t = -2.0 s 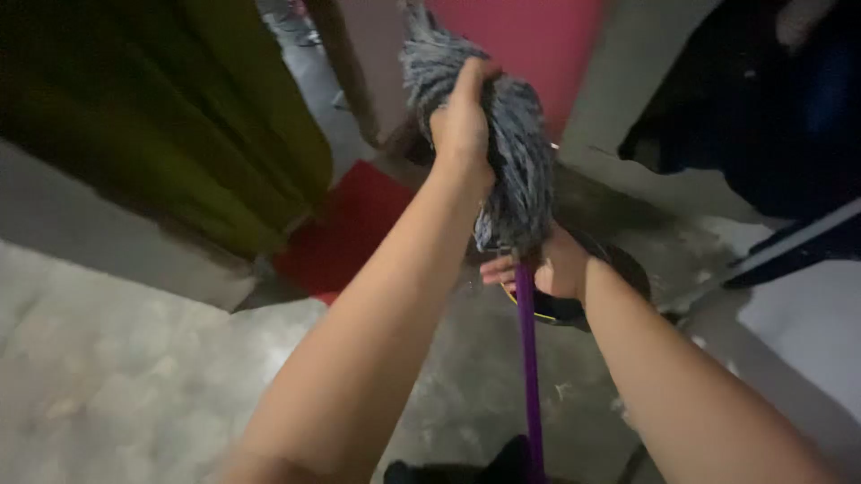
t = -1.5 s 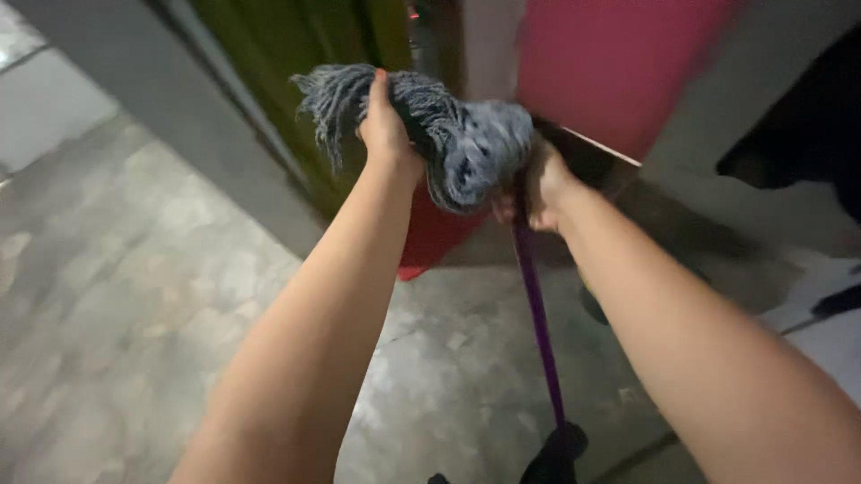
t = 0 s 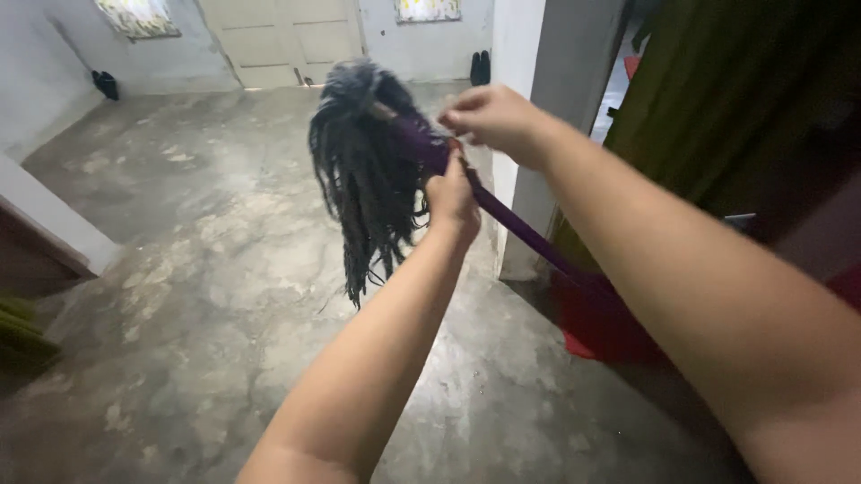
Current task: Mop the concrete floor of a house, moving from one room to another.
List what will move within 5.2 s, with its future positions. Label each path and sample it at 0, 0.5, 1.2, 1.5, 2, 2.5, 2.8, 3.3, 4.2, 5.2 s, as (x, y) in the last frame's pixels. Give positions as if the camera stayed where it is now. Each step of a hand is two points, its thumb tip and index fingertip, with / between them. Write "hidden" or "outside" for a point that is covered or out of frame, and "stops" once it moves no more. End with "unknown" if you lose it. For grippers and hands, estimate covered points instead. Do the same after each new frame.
string mop with purple handle: (518, 226) (480, 187) (414, 221) (364, 228) (284, 218) (253, 186) (218, 171) (102, 129) outside outside
left hand: (458, 148)/(465, 158) (350, 145)/(369, 161) (246, 268)/(263, 266) (240, 291)/(235, 326) (264, 261)/(264, 265) (213, 127)/(204, 115) (146, 34)/(136, 36) (27, 26)/(39, 43) outside outside
right hand: (446, 117)/(440, 121) (518, 175)/(530, 198) (532, 168)/(576, 166) (454, 149)/(460, 153) (268, 145)/(266, 156) (225, 132)/(228, 140) (197, 151)/(205, 153) (48, 99)/(45, 98) outside outside

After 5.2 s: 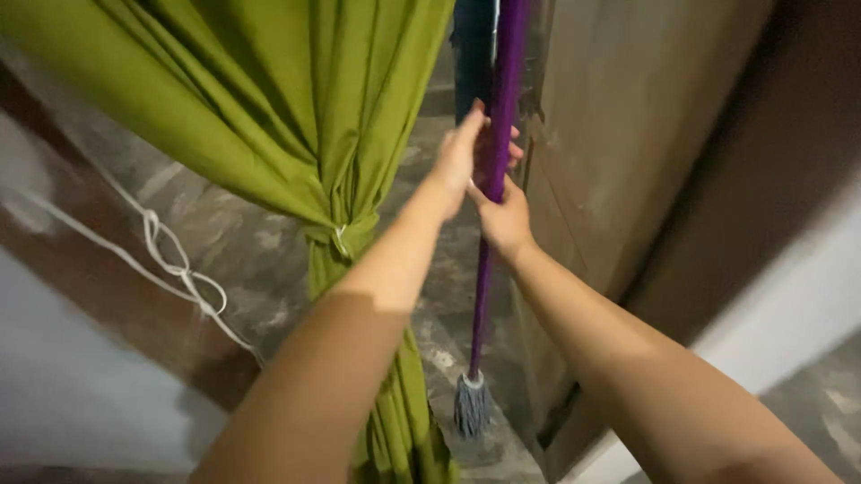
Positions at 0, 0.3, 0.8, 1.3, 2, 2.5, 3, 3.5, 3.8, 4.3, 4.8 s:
string mop with purple handle: (486, 262) (455, 197) (483, 143) (470, 153) (423, 113) (397, 80) (376, 32) (349, 46) (333, 42) (326, 43) (319, 29)
left hand: (477, 105)/(510, 133) (430, 54)/(456, 69) (437, 8)/(452, 25) (387, 29)/(396, 42) (276, 38)/(276, 51) (406, 2)/outside outside/(373, 13) (352, 5)/(341, 2) (340, 2)/(333, 10) (320, 3)/(317, 2) (328, 5)/(329, 10)
right hand: (470, 190)/(473, 181) (439, 138)/(443, 140) (459, 138)/(469, 153) (451, 122)/(461, 142) (407, 72)/(412, 90) (382, 63)/(385, 65) outside outside outside stops

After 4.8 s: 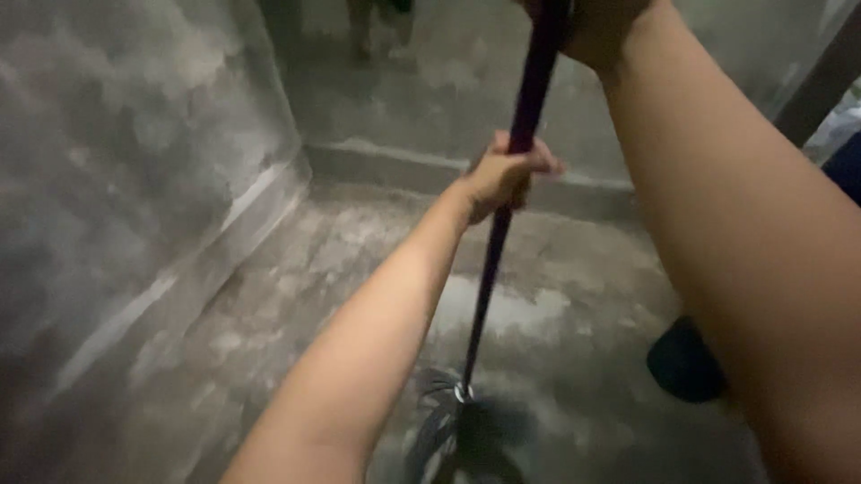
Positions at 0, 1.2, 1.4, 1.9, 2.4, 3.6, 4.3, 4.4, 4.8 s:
string mop with purple handle: (492, 255) (513, 142) (517, 131) (520, 119) (459, 127) (531, 136) (432, 78) (415, 79) (384, 88)
left hand: (547, 153)/(539, 161) (527, 152)/(528, 149) (532, 153)/(532, 159) (536, 140)/(533, 149) (473, 149)/(471, 157) (562, 174)/(563, 177) (446, 103)/(445, 110) (430, 104)/(429, 110) (397, 114)/(394, 120)
right hand: outside/(518, 10) (508, 90)/(521, 104) (523, 63)/(523, 90) (556, 45)/(553, 61) (495, 69)/(493, 83) (520, 96)/(523, 101) (453, 22)/(456, 30) (434, 24)/(437, 31) (400, 40)/(403, 50)

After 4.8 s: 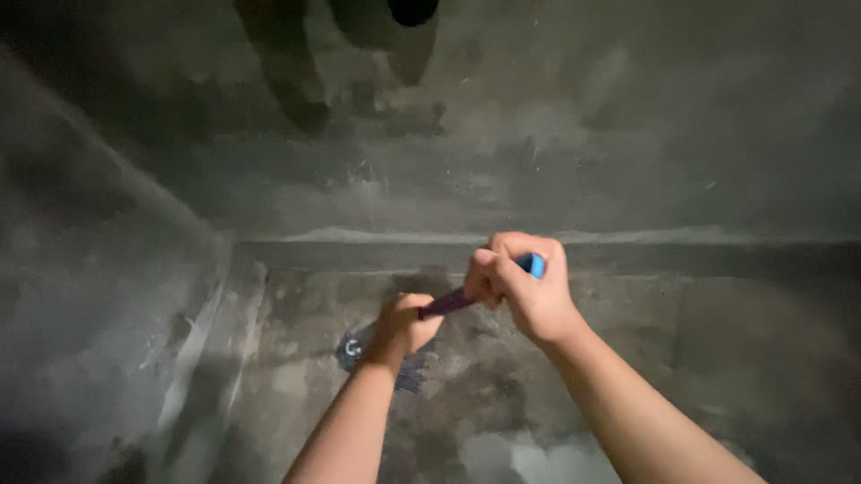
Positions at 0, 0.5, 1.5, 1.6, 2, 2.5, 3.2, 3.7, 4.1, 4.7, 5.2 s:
string mop with purple handle: (425, 312) (586, 320) (337, 288) (287, 303) (227, 270) (174, 284) outside outside (60, 437) (162, 306) (263, 300)
left hand: (445, 306)/(437, 312) (650, 311)/(640, 330) (374, 294)/(367, 294) (330, 309)/(321, 307) (280, 270)/(270, 274) (232, 271)/(235, 279) (134, 474)/(139, 479) outside (170, 391)/(173, 371) (246, 265)/(250, 256) (316, 292)/(309, 290)
right hand: (487, 247)/(508, 285) (802, 252)/(822, 295) (365, 265)/(361, 276) (293, 296)/(294, 305) (187, 238)/(196, 260) (99, 164)/(113, 181) outside outside outside (91, 318)/(88, 317) (228, 299)/(239, 304)

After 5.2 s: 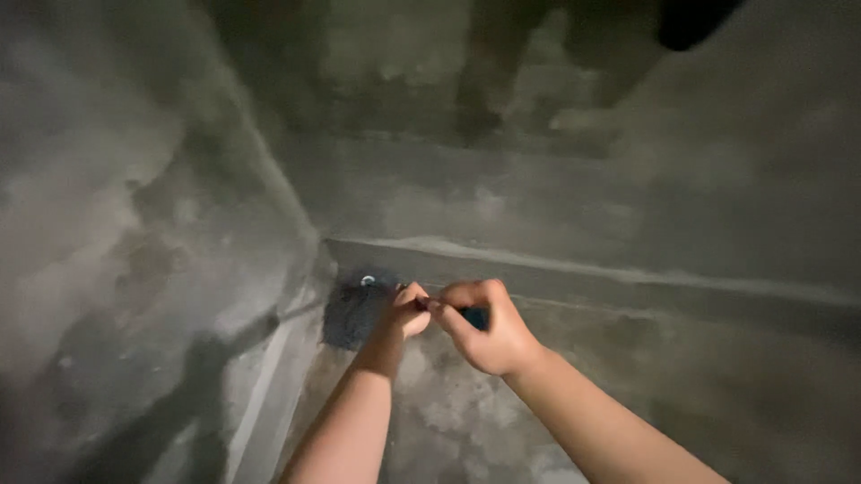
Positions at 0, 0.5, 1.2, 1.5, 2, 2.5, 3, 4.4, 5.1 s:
string mop with purple handle: (414, 302) (720, 325) outside outside (663, 387) outside outside outside outside
left hand: (435, 298)/(425, 295) (675, 331)/(687, 323) outside (849, 401)/(815, 396) (615, 378)/(612, 367) outside outside outside outside
right hand: (448, 304)/(452, 309) outside outside outside (820, 387)/(815, 413) outside outside outside outside

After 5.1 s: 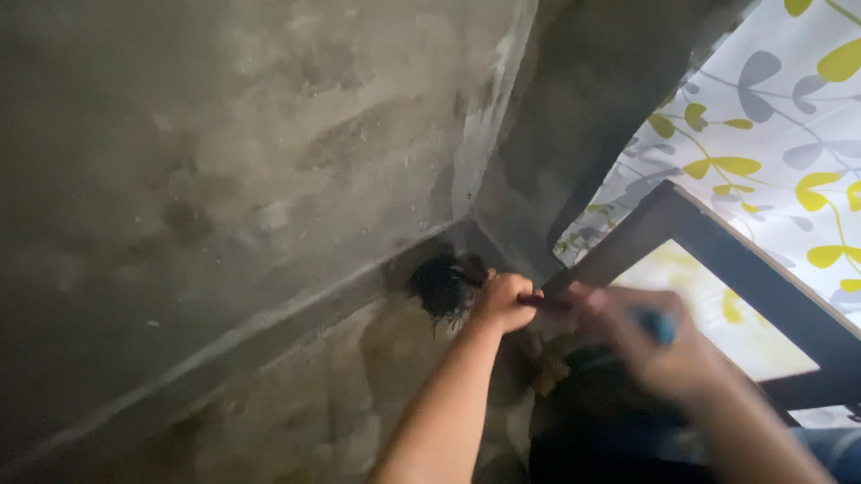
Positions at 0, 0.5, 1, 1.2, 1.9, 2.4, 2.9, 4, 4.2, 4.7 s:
string mop with purple handle: (522, 298) (428, 317) (322, 420) (431, 341) (539, 312) outside outside outside outside outside
left hand: (543, 300)/(524, 308) (448, 311)/(436, 323) (332, 410)/(334, 388) (447, 326)/(449, 319) (566, 307)/(545, 302) (364, 440)/(356, 435) outside outside outside outside
right hand: (592, 310)/(580, 323) (529, 218)/(542, 253) (406, 379)/(408, 395) (542, 302)/(537, 311) (654, 212)/(667, 251) (358, 392)/(385, 431) outside outside outside outside

